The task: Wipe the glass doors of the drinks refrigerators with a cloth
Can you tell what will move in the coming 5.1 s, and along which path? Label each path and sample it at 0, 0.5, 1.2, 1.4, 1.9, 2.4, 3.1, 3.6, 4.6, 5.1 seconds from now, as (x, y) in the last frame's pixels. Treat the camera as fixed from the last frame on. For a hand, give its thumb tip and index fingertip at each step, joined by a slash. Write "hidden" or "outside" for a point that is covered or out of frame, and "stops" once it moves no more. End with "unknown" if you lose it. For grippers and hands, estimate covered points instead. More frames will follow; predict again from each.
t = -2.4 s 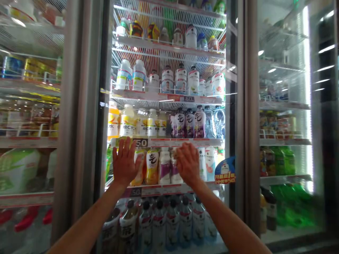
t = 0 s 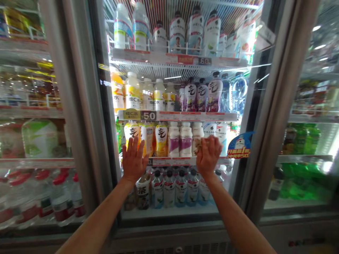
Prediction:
small pale wiping cloth: (206, 147) (184, 132) (135, 138) (126, 135) (121, 129) (151, 106) (184, 104) (211, 91) (241, 69) (237, 73)
left hand: (147, 154)/(144, 142) (136, 156)/(131, 144) (109, 154)/(107, 140) (103, 151)/(100, 135) (104, 129)/(100, 113) (126, 106)/(119, 90) (128, 107)/(121, 92) (128, 106)/(121, 89) (128, 108)/(122, 92) (126, 109)/(122, 94)
right hand: (198, 151)/(199, 139) (178, 142)/(176, 130) (133, 152)/(122, 145) (124, 149)/(114, 141) (119, 139)/(110, 133) (151, 116)/(142, 106) (186, 107)/(180, 96) (208, 96)/(206, 85) (228, 70)/(233, 58) (233, 70)/(236, 60)

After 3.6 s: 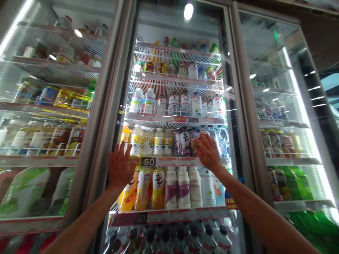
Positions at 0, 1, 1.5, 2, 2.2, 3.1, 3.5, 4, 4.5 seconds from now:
small pale wiping cloth: (202, 143) (220, 129) (218, 131) (228, 130) (196, 124) (196, 121) (206, 137) (214, 146) (209, 153)
right hand: (201, 147)/(197, 139) (212, 129)/(214, 121) (215, 129)/(216, 122) (223, 127)/(223, 121) (193, 126)/(194, 118) (189, 122)/(191, 114) (200, 137)/(198, 128) (208, 145)/(207, 137) (205, 154)/(203, 145)

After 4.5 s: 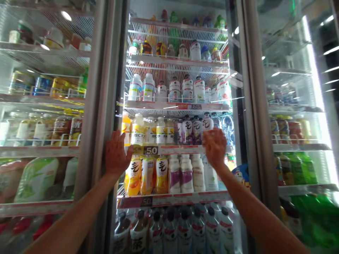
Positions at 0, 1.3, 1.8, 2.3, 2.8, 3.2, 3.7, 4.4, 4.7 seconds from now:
small pale wiping cloth: (212, 140) (174, 137) (160, 142) (135, 153) (155, 172) (179, 156) (200, 158) (230, 138) (202, 152)
left hand: (132, 146)/(125, 132) (128, 156)/(125, 142) (127, 157)/(125, 144) (126, 159)/(118, 145) (128, 160)/(123, 146) stops
right hand: (208, 140)/(205, 132) (170, 144)/(167, 133) (157, 151)/(151, 140) (135, 160)/(126, 153) (156, 175)/(145, 170) (180, 160)/(172, 152) (199, 163)/(191, 156) (223, 141)/(223, 130) (199, 160)/(193, 153)

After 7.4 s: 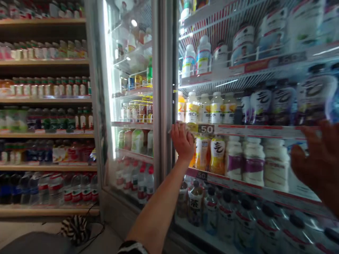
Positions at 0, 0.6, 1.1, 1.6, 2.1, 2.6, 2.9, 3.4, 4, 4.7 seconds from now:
small pale wiping cloth: (183, 131) (223, 140) (254, 159) (253, 156) (252, 150) (246, 155) (200, 144) (218, 155) (236, 167) (180, 160)
left hand: (197, 135)/(195, 125) (228, 150)/(232, 140) (248, 162)/(258, 155) (251, 161)/(261, 154) (253, 158)/(261, 147) (242, 162)/(249, 151) (210, 150)/(210, 139) (226, 164)/(230, 154) (232, 175)/(237, 166) (192, 164)/(190, 154)
right hand: (296, 145)/(305, 125) (292, 144)/(300, 126) (294, 144)/(302, 124) (295, 145)/(302, 126) (295, 146)/(303, 125) (281, 154)/(287, 136) (283, 158)/(288, 140) (283, 158)/(289, 140) (267, 165)/(275, 148) (271, 174)/(280, 157)

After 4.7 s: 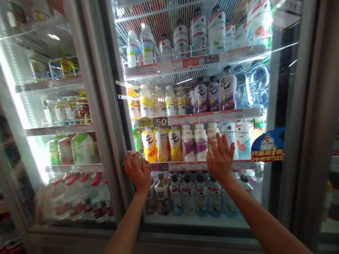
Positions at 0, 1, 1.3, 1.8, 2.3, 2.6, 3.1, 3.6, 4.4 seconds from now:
small pale wiping cloth: (135, 160) (160, 126) (137, 117) (142, 112) (145, 113) (174, 119) (184, 131) (160, 140) (173, 159)
left hand: (149, 162)/(145, 152) (171, 131)/(170, 120) (152, 121)/(148, 110) (157, 116)/(153, 106) (160, 117)/(157, 105) (178, 126)/(181, 115) (187, 135)/(190, 124) (170, 146)/(170, 136) (173, 167)/(176, 158)
right hand: (208, 152)/(210, 137) (206, 142)/(206, 128) (205, 142)/(207, 128) (207, 143)/(207, 129) (205, 141)/(206, 127) (205, 127)/(205, 113) (212, 129)/(211, 113) (224, 131)/(227, 115) (197, 152)/(194, 139)

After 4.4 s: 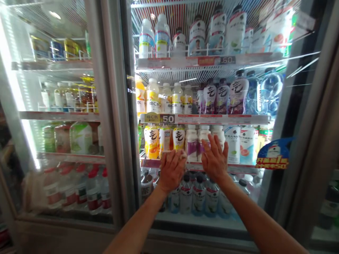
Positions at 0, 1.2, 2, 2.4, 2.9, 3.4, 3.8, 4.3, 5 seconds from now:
small pale wiping cloth: (177, 158) (148, 102) (197, 118) (192, 118) (205, 118) (198, 130) (243, 137) (236, 149) (201, 161)
left hand: (177, 166)/(181, 157) (161, 107)/(156, 95) (203, 128)/(207, 108) (170, 117)/(160, 100) (174, 120)/(165, 104) (175, 129)/(167, 114) (175, 129)/(167, 114) (173, 147)/(168, 132) (173, 148)/(168, 133)
right hand: (202, 153)/(202, 140) (206, 154)/(208, 139) (220, 145)/(229, 128) (185, 125)/(185, 114) (201, 126)/(201, 114) (196, 140)/(195, 127) (230, 143)/(238, 130) (224, 155)/(228, 142) (201, 169)/(197, 159)

